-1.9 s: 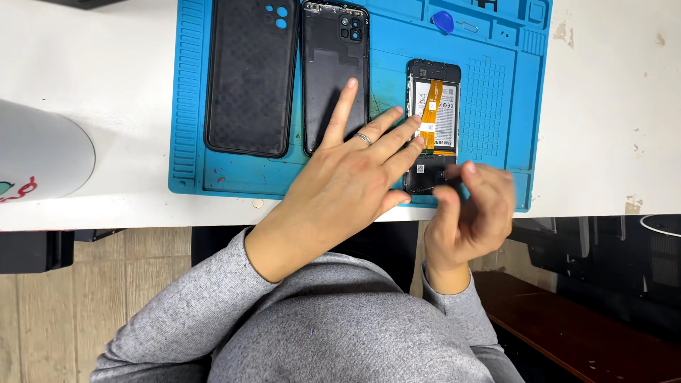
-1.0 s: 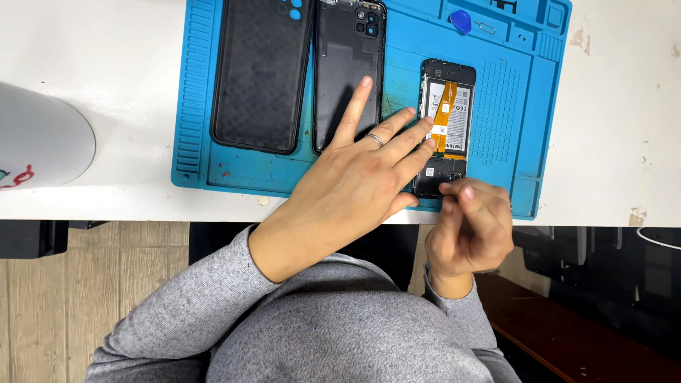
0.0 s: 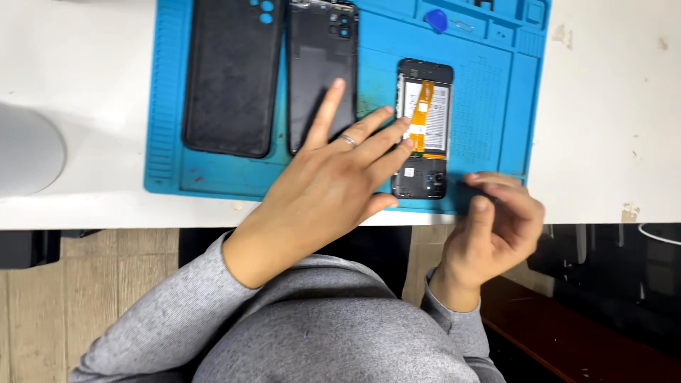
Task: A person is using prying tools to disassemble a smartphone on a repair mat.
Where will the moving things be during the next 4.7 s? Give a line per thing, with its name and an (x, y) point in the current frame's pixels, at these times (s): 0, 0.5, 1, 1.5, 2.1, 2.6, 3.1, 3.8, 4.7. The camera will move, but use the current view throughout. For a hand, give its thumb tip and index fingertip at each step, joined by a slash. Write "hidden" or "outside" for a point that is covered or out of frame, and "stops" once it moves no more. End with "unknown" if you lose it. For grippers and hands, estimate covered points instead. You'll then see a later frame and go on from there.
right hand: (488, 199)/(496, 189) (479, 200)/(485, 195) (473, 196)/(481, 193) (473, 197)/(481, 192) (455, 194)/(459, 193) (460, 195)/(461, 191) (450, 201)/(450, 195) (462, 200)/(468, 191) (468, 202)/(460, 217)

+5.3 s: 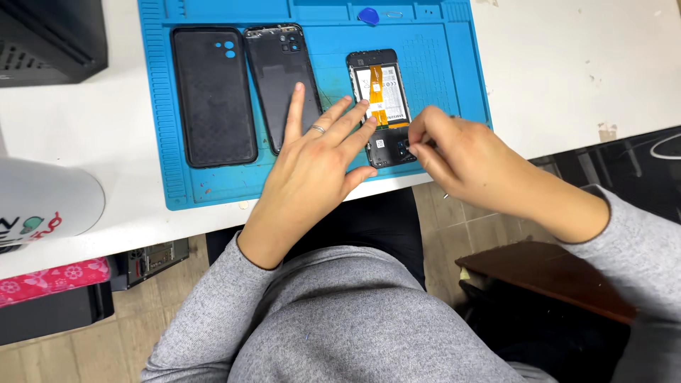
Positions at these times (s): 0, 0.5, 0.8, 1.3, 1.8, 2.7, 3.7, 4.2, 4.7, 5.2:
thin black pry tool with metal tip: (417, 147) (419, 144) (420, 142) (423, 144) (438, 142) (426, 145) (419, 149) (425, 141) stops
left hand: (374, 176)/(375, 123) (377, 173)/(379, 122) (378, 173)/(379, 119) (378, 170)/(378, 117) (377, 168)/(376, 117) (374, 165)/(373, 115) (376, 163)/(372, 113) (373, 165)/(370, 113) stops
right hand: (417, 150)/(418, 141) (400, 148)/(416, 126) (419, 146)/(406, 131) (429, 146)/(410, 134) (433, 140)/(439, 131) (422, 157)/(439, 147) (430, 148)/(431, 138) (424, 138)/(447, 133) (434, 140)/(440, 130) (442, 143)/(451, 135)

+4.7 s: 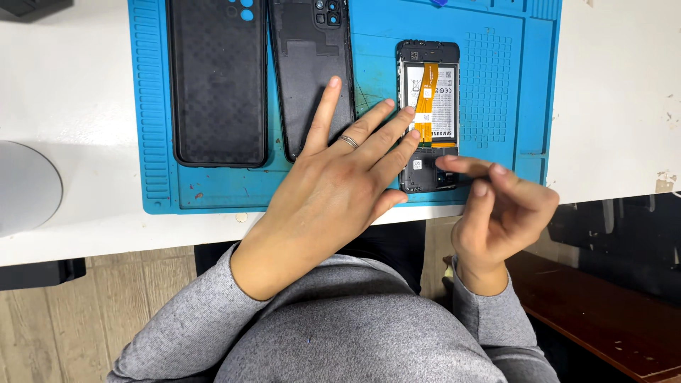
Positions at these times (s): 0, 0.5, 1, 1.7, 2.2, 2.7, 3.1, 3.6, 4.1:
thin black pry tool with metal tip: (470, 180) (472, 182) hidden hidden hidden (453, 186) hidden hidden hidden
left hand: (402, 196)/(416, 134) (402, 198)/(417, 134) (407, 197)/(419, 137) (401, 204)/(414, 144) (402, 205)/(415, 143) (400, 203)/(416, 143) (405, 202)/(421, 145) (461, 184)/(453, 183) (461, 190)/(459, 179)
right hand: (487, 181)/(501, 176) (498, 190)/(513, 184) (471, 179)/(512, 194) (460, 190)/(489, 215) (465, 192)/(472, 214) (453, 194)/(453, 185) (461, 195)/(468, 156) (495, 218)/(467, 133) (469, 169)/(488, 190)

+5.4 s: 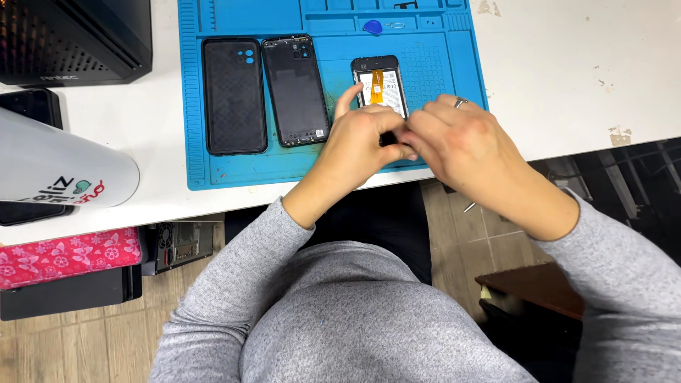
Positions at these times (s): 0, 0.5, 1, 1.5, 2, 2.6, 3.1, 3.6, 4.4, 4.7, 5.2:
thin black pry tool with metal tip: hidden hidden hidden (438, 125) (461, 128) (437, 158) (440, 142) (447, 140) (434, 138) (428, 134) (431, 133)
left hand: (414, 153)/(402, 140) (425, 156)/(417, 144) (413, 147)/(414, 145) (418, 144)/(415, 111) (376, 123)/(381, 104) (375, 121)/(380, 114) (379, 122)/(377, 118) stops
right hand: (404, 133)/(416, 137) (418, 143)/(421, 150) (418, 139)/(414, 145) (429, 127)/(429, 127) (466, 120)/(468, 118) (435, 164)/(438, 157) (450, 142)/(449, 141) (459, 134)/(459, 136) (448, 131)/(441, 133) (434, 136)/(420, 137) (437, 134)/(442, 126)

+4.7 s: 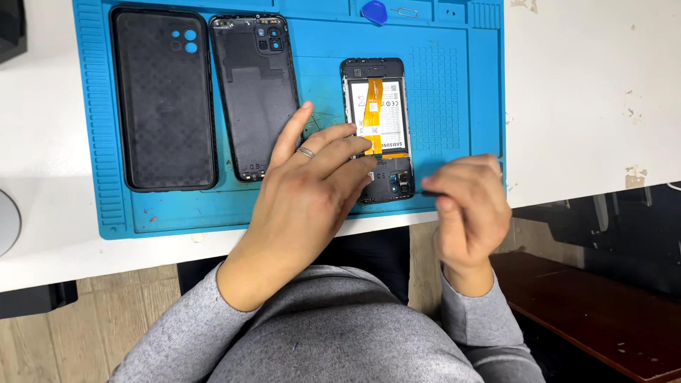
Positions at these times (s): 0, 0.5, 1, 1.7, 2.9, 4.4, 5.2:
thin black pry tool with metal tip: (434, 194) (437, 190) (436, 189) hidden hidden (443, 189) (447, 181)
left hand: (370, 172)/(374, 163) (368, 171)/(373, 162) (380, 168)/(383, 162) (426, 190)/(432, 188) (437, 188)/(445, 183) (441, 197)/(445, 188) (442, 188)/(446, 181)
right hand: (443, 204)/(422, 190) (445, 193)/(453, 185) (453, 187)/(454, 177) (435, 189)/(438, 177) (447, 184)/(446, 173) (455, 190)/(446, 184) (448, 187)/(459, 189)

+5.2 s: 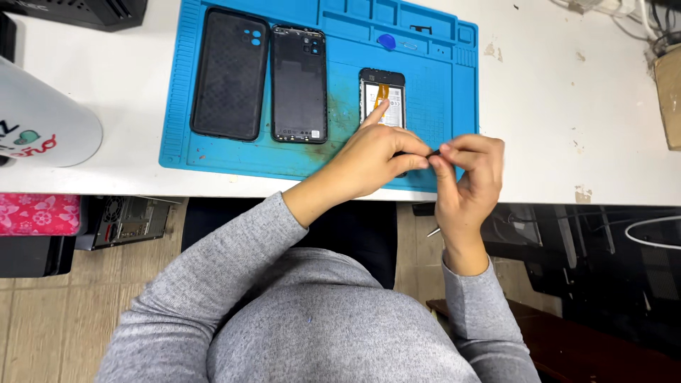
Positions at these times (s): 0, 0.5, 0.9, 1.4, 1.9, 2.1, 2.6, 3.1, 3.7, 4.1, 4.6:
thin black pry tool with metal tip: (434, 154) (427, 162) (424, 161) (429, 163) (431, 154) (427, 159) (428, 164) (433, 159) (454, 153) (435, 178) (433, 180)
left hand: (430, 165)/(433, 161) (433, 177)/(420, 162) (426, 171)/(424, 163) (407, 171)/(408, 135) (367, 165)/(377, 127) (371, 175)/(377, 131) (370, 174)/(376, 129) (369, 174)/(376, 130) (372, 174)/(378, 130) (369, 170)/(377, 128) (370, 169)/(377, 129)
right hand: (434, 152)/(443, 154) (430, 151)/(437, 154) (429, 154)/(426, 151) (444, 154)/(446, 157) (427, 156)/(437, 137) (434, 154)/(438, 142) (435, 160)/(447, 156) (445, 157)/(436, 146) (471, 152)/(469, 149) (450, 176)/(447, 177) (446, 182)/(445, 179)

